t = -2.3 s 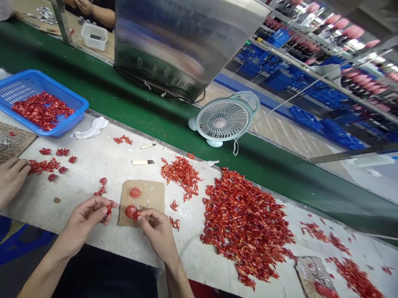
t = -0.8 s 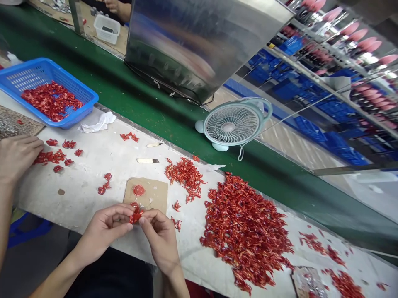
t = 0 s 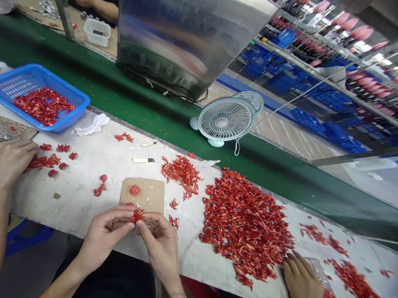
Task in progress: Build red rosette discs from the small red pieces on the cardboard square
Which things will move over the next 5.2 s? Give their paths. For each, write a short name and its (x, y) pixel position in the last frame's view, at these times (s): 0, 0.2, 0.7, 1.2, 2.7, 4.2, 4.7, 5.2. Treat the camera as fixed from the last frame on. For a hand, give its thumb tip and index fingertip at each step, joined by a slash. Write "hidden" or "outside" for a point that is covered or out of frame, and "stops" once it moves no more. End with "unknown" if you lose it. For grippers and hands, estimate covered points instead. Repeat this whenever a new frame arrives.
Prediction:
red rosette piece: (137, 216) (141, 218) (193, 233) (199, 235) stops
red rosette piece: (97, 192) (97, 192) (98, 191) (93, 185) (111, 210) (127, 211) (140, 221) (188, 233)
left hand: (132, 223)/(134, 215) (138, 227)/(140, 219) (99, 194)/(98, 183) (92, 191)/(92, 185) (114, 213)/(118, 208) (124, 218)/(126, 209) (135, 231)/(140, 222) (103, 187)/(104, 180)
right hand: (138, 220)/(139, 217) (142, 223)/(146, 220) (196, 236)/(202, 234) (206, 237)/(211, 239) (133, 207)/(133, 212) (133, 213)/(131, 215) (141, 223)/(143, 223) (189, 237)/(196, 239)

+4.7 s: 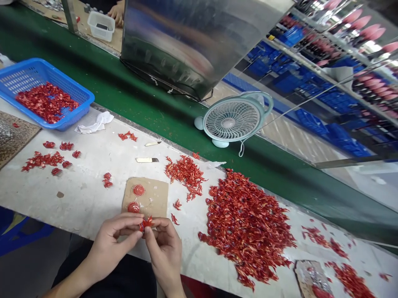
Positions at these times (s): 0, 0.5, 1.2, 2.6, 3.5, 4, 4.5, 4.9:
red rosette piece: (146, 223) (191, 235) hidden (195, 234) stops
red rosette piece: (108, 184) (108, 182) (107, 189) (123, 208) (123, 208) (122, 207) (131, 215) (136, 217)
small red plastic petal: (174, 219) (174, 219) (173, 220) (138, 209) (137, 210) (138, 213) (143, 218) (141, 217)
left hand: (141, 233)/(146, 224) (107, 186)/(108, 179) (107, 192)/(110, 187) (122, 212)/(128, 205) (122, 213)/(128, 206) (120, 211)/(123, 203) (131, 220)/(133, 208) (133, 224)/(135, 213)
right hand: (147, 225)/(149, 225) (193, 239)/(199, 241) (179, 227)/(170, 220) (139, 209)/(139, 213) (137, 210)/(136, 214) (141, 210)/(140, 216) (147, 214)/(148, 224) (143, 216)/(141, 222)

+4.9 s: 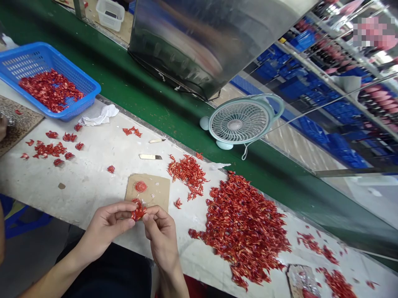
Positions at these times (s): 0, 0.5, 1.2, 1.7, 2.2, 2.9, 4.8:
red rosette piece: (137, 213) (139, 212) (143, 216) (206, 246) (209, 250) stops
small clear glue bottle: hidden hidden hidden hidden hidden (214, 185) (156, 229)
left hand: (135, 220)/(137, 208) (136, 220)/(139, 211) (141, 223)/(145, 215) (121, 202)/(121, 196) (117, 201)/(116, 195) (117, 202)/(120, 197) (115, 200)/(121, 198)
right hand: (145, 212)/(143, 218) (145, 212)/(143, 214) (149, 217)/(153, 219) (207, 247)/(216, 255) unknown

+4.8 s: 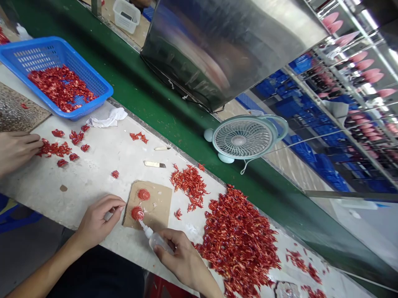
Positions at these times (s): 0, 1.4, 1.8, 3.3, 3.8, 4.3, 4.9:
small clear glue bottle: (158, 242) (162, 244) (192, 227) hidden hidden hidden hidden
right hand: (158, 247)/(154, 243) (161, 250)/(157, 247) (194, 231)/(188, 221) (203, 156)/(204, 153) (209, 185)/(204, 183) (187, 218)/(178, 210) (180, 219)/(179, 221)

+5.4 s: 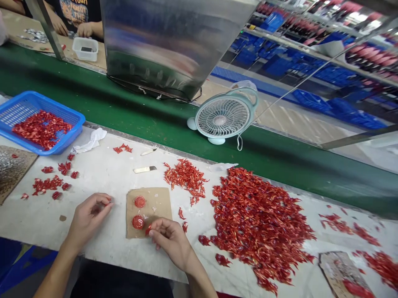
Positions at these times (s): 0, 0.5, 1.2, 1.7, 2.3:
red rosette piece: (111, 201) (111, 219) (120, 223) (131, 227) (138, 227)
left hand: (110, 205)/(109, 206) (112, 221)/(113, 211) (121, 225)/(123, 216) (129, 232)/(133, 219) (134, 232)/(136, 222)
right hand: (149, 230)/(151, 232) (145, 223)/(146, 227) (147, 223)/(149, 228) (144, 226)/(144, 229) (143, 225)/(142, 227)

